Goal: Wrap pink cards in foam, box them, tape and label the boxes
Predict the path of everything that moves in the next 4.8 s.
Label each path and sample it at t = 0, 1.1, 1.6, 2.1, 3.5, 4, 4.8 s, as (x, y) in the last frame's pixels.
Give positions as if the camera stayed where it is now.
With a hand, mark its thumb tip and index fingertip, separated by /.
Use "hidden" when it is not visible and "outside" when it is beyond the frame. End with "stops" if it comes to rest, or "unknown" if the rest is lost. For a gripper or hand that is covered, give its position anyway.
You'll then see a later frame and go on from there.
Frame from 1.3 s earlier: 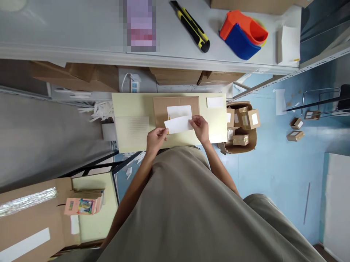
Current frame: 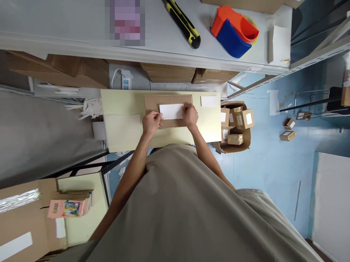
small taped cardboard box: (168, 111) (168, 111) (168, 111) (168, 111) (176, 116) (181, 134) (243, 130)
left hand: (162, 114)/(162, 116) (163, 116)/(162, 116) (162, 117)/(160, 113) (162, 119)/(161, 116) (151, 129)/(153, 122) (165, 130)/(165, 130) (251, 123)/(252, 116)
right hand: (184, 106)/(184, 108) (169, 112)/(170, 113) (166, 116)/(168, 111) (164, 117)/(168, 112) (193, 131)/(196, 126) (201, 138)/(203, 140) (261, 143)/(256, 143)

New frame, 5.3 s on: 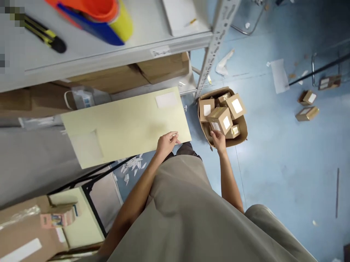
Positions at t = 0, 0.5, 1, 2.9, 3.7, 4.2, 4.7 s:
pink picture card: hidden hidden hidden (13, 241) (32, 177) (15, 168) (21, 168)
left hand: (177, 135)/(180, 135) (106, 172)/(106, 184) (39, 253)/(59, 255) unknown
right hand: (210, 130)/(210, 130) (141, 150)/(149, 143) (53, 225)/(70, 209) (5, 252)/(34, 231) (33, 180)/(52, 168) (7, 179)/(31, 166) (17, 166)/(39, 156)

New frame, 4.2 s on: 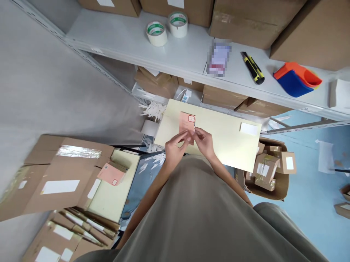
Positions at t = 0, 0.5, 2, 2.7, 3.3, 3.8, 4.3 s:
pink picture card: (187, 127) (189, 128) (187, 134) (183, 135) (180, 132) (192, 129) (177, 123)
left hand: (189, 138)/(187, 130) (186, 133)/(186, 135) (177, 135)/(174, 137) (175, 136)/(174, 138) (175, 136)/(173, 134) (189, 138)/(189, 138) (169, 125)/(170, 122)
right hand: (190, 132)/(187, 129) (199, 128)/(195, 125) (195, 132)/(196, 132) (191, 134)/(193, 136) (188, 135)/(188, 133) (188, 134)/(189, 132) (180, 124)/(181, 127)

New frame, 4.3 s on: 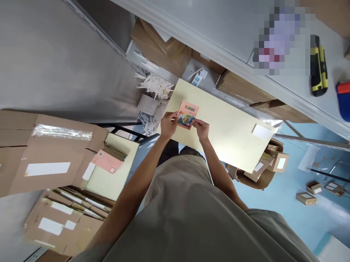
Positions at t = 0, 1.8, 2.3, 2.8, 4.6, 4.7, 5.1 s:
pink picture card: (186, 115) hidden hidden (185, 103) stops
white foam sheet: hidden (166, 108) (165, 109) (155, 107) (86, 105) (175, 121) (240, 135)
right hand: (192, 119)/(191, 120) (170, 113)/(171, 113) (170, 115)/(172, 114) (163, 113)/(164, 111) (162, 80)/(171, 79) (211, 92)/(210, 88) (270, 116)/(263, 120)

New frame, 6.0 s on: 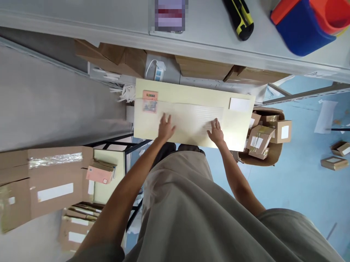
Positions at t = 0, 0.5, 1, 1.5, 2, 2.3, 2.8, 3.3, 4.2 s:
pink picture card: (150, 101) (150, 101) (150, 101) (150, 101) (153, 98) (155, 80) (197, 127) (196, 121) (198, 121)
white foam sheet: (185, 122) (179, 121) (173, 122) (171, 118) (174, 118) (182, 120) (176, 121) (176, 121) (173, 120)
left hand: (176, 127)/(172, 116) (164, 129)/(160, 120) (153, 126)/(157, 122) (146, 107)/(146, 104) (151, 91)/(147, 93) (152, 84)/(149, 86) (194, 121)/(192, 124) (192, 118)/(190, 117) (194, 118)/(193, 117)
right hand: (208, 131)/(211, 121) (197, 125)/(197, 122) (156, 117)/(157, 123) (158, 114)/(158, 123) (158, 113)/(157, 122) (157, 113)/(155, 120) (205, 126)/(203, 132) (209, 123)/(209, 127) (198, 125)/(198, 128)

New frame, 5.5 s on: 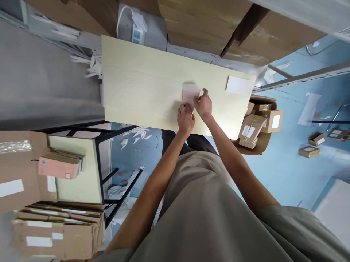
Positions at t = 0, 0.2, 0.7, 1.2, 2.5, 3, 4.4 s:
pink picture card: (189, 98) (187, 99) (185, 102) (176, 103) (174, 104) (173, 99) (173, 99)
white foam sheet: (159, 95) (156, 94) (154, 96) (151, 95) (163, 100) (161, 97) (161, 97)
yellow and black utility knife: hidden hidden hidden hidden outside outside (183, 109)
left hand: (194, 113)/(189, 103) (190, 112)/(187, 103) (185, 112)/(185, 110) (176, 110)/(180, 117) (180, 119)/(181, 124) (212, 63)/(216, 69) (160, 98)/(160, 102)
right hand: (195, 96)/(197, 89) (188, 101)/(184, 93) (189, 93)/(190, 89) (181, 88)/(182, 89) (186, 86)/(190, 86) (232, 6)/(226, 17) (183, 117)/(183, 112)

